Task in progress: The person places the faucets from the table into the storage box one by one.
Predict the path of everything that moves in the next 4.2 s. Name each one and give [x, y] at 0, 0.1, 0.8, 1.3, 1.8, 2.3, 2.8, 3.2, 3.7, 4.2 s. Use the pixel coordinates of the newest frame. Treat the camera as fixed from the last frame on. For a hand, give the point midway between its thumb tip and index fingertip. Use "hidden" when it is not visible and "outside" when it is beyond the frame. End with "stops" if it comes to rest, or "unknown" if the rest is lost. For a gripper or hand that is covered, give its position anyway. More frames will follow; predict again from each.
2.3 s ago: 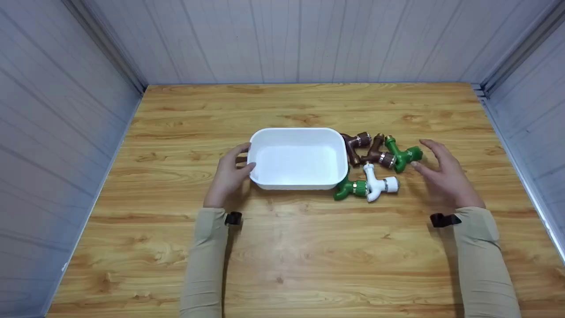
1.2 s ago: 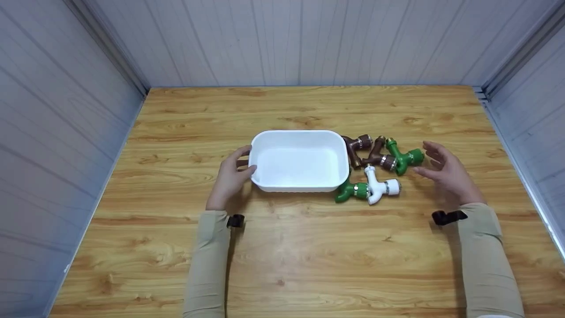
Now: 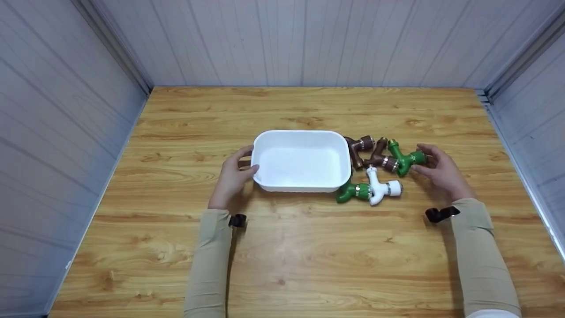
green plastic faucet: [404, 161] [404, 161] [405, 162] [405, 162] [405, 162] [406, 162] [406, 164] [409, 161] [402, 155] [378, 151]
right hand: [412, 154] [412, 154] [414, 154] [416, 154] [415, 157] [416, 158] [418, 161] [420, 158] [413, 153] [389, 147]

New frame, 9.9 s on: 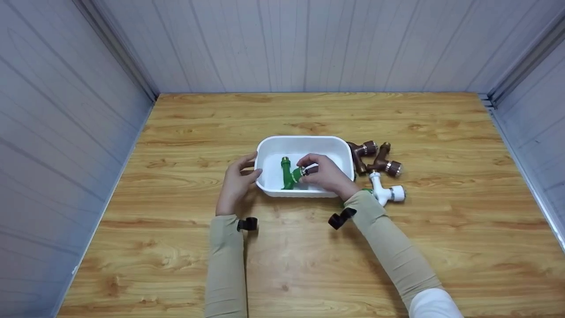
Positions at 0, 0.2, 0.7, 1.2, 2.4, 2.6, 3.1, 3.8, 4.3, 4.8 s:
right hand: [297, 172] [297, 172] [297, 174] [297, 173] [297, 172] [296, 172] [294, 171] [298, 160] [304, 155] [312, 151]

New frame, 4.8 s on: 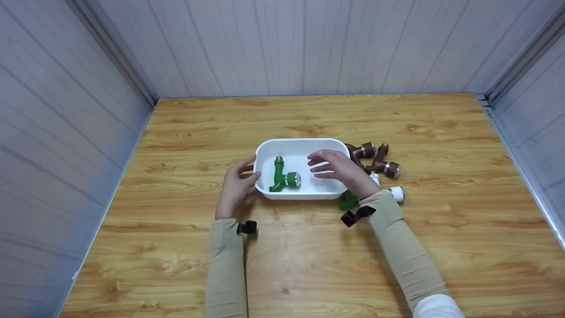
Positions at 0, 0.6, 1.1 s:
right hand: [311, 153] [323, 149] [330, 150]

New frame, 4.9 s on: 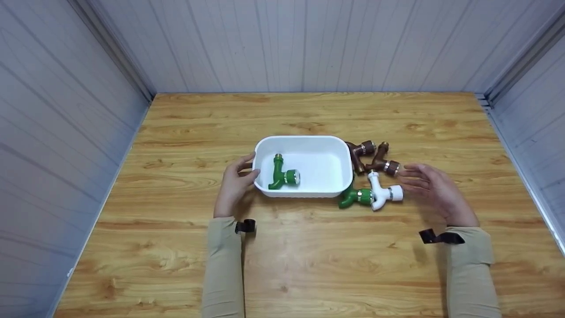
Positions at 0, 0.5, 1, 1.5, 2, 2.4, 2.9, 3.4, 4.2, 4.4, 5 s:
right hand: [409, 165] [404, 171] [401, 172] [397, 177] [392, 186] [392, 187] [392, 187] [394, 187] [396, 189] [398, 189] [404, 188]

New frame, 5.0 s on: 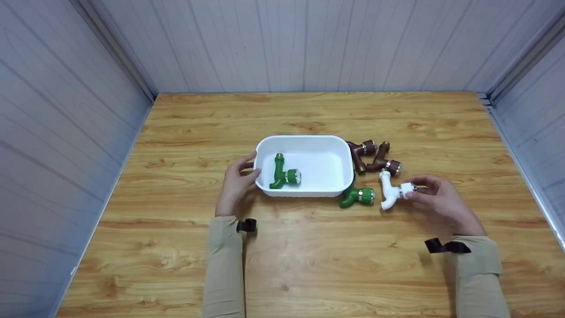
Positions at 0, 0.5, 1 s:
white plastic faucet: [391, 192] [388, 186] [382, 179]
right hand: [405, 187] [402, 182] [397, 175]

